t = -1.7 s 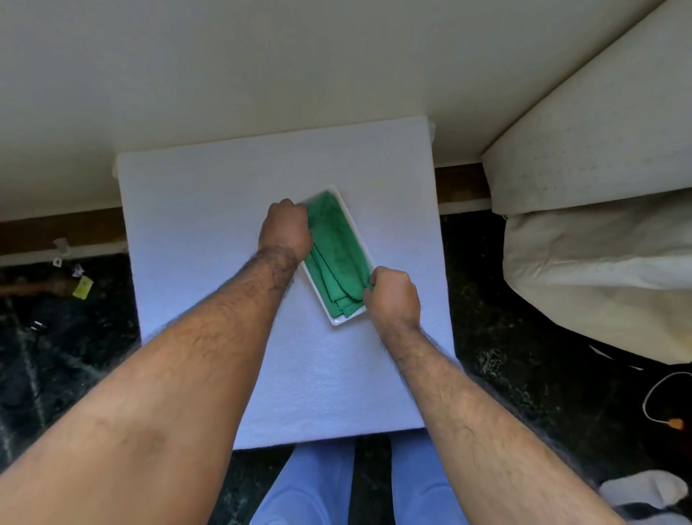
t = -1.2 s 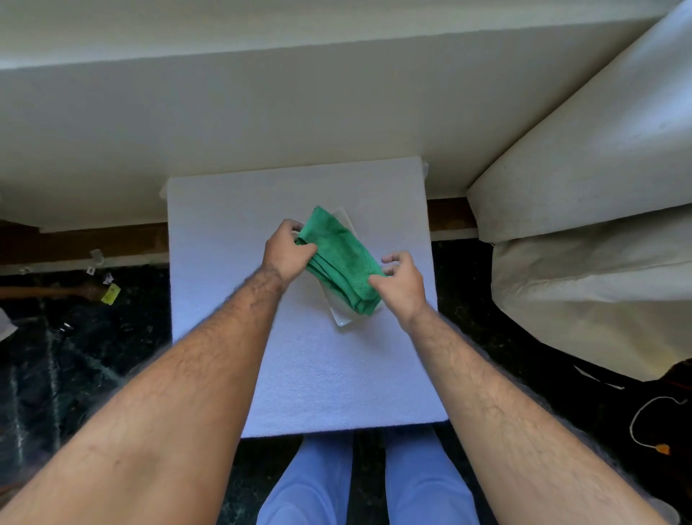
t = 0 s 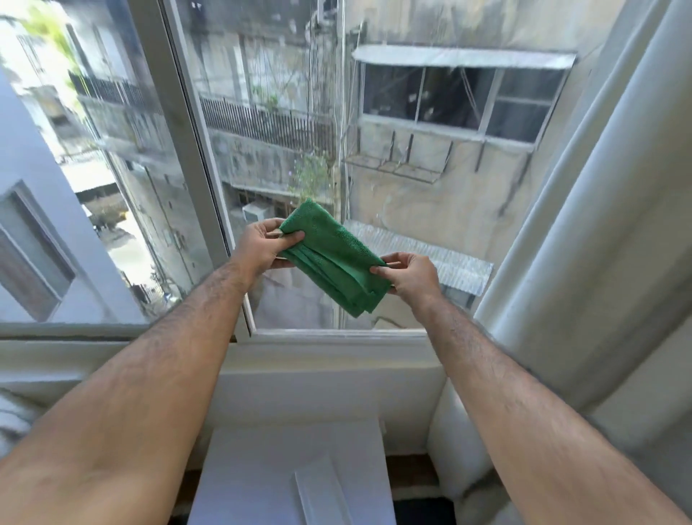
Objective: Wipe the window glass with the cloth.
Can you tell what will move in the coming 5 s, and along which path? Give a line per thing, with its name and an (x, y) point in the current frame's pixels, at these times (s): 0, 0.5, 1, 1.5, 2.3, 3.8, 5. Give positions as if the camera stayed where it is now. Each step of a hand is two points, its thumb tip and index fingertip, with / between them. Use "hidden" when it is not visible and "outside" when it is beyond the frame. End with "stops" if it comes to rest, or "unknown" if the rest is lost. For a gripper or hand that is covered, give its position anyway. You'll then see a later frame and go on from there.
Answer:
folded green cloth: (335, 258) (320, 117) (261, 13) (263, 24) (358, 21) (402, 117) outside
left hand: (301, 239)/(297, 230) (276, 75)/(270, 58) outside (289, 32)/outside (394, 52)/outside (423, 157)/(437, 111) outside
right hand: (370, 273)/(376, 266) (372, 145)/(377, 140) outside outside outside stops

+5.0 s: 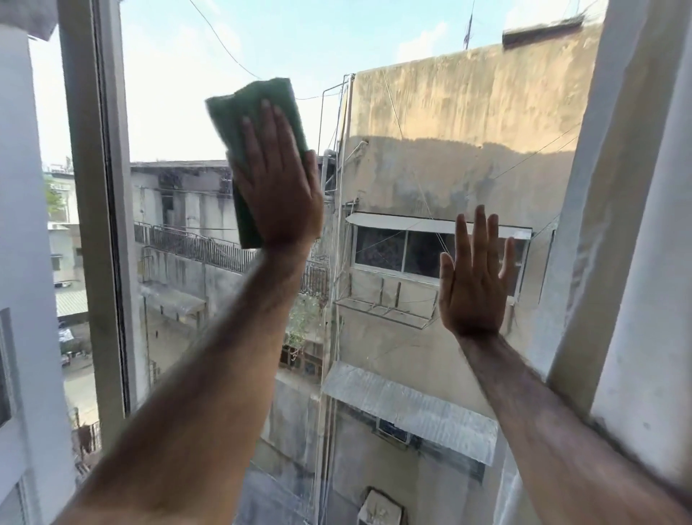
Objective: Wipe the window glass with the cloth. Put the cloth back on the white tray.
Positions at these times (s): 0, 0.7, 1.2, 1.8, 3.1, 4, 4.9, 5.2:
folded green cloth: (259, 157) (177, 227) (361, 284) (310, 136) (276, 330) (266, 351) outside outside
left hand: (304, 149)/(270, 116) (216, 223)/(184, 187) (389, 309)/(396, 271) (346, 130)/(326, 92) (269, 289)/(276, 258) (213, 327)/(201, 315) outside outside
right hand: (452, 250)/(472, 213) (453, 251)/(473, 213) (454, 251)/(474, 213) (455, 251)/(473, 213) (455, 253)/(473, 213) (320, 372)/(319, 361) outside outside

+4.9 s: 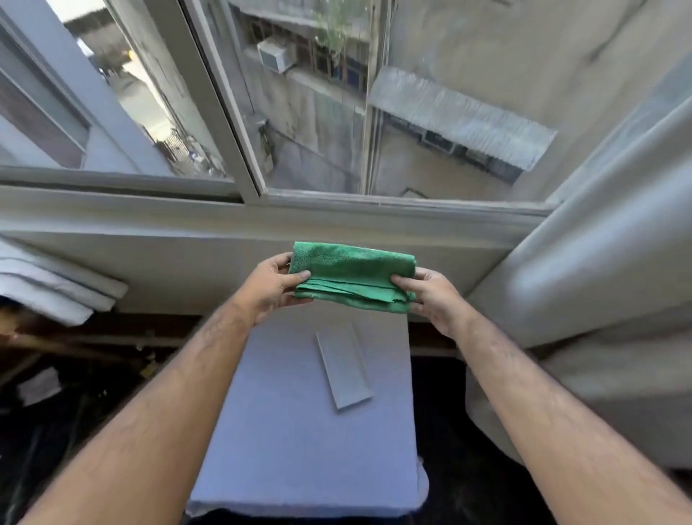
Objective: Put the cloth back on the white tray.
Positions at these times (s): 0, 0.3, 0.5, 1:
folded green cloth: (353, 277) (348, 332) (342, 355) (346, 363)
left hand: (308, 280)/(311, 264) (315, 325)/(319, 313) (315, 339)/(319, 330) (335, 338)/(337, 329)
right hand: (390, 281)/(387, 274) (379, 344)/(378, 339) (365, 377)/(365, 373) (355, 390)/(355, 395)

